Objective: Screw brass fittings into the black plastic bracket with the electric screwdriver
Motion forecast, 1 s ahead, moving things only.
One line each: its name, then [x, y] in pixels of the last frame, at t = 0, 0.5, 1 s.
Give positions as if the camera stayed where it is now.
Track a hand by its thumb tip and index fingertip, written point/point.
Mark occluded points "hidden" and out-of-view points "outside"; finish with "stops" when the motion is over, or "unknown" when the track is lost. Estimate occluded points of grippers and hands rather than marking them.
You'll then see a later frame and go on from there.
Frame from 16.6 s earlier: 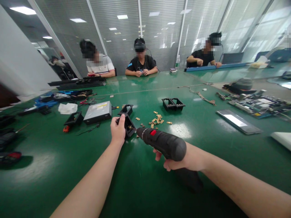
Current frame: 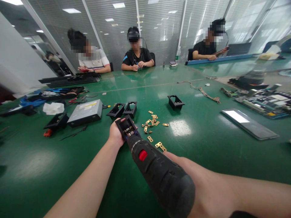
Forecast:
black electric screwdriver: [159, 173] [164, 166] [165, 164]
right hand: outside/[151, 178] outside/[156, 181] outside/[169, 194]

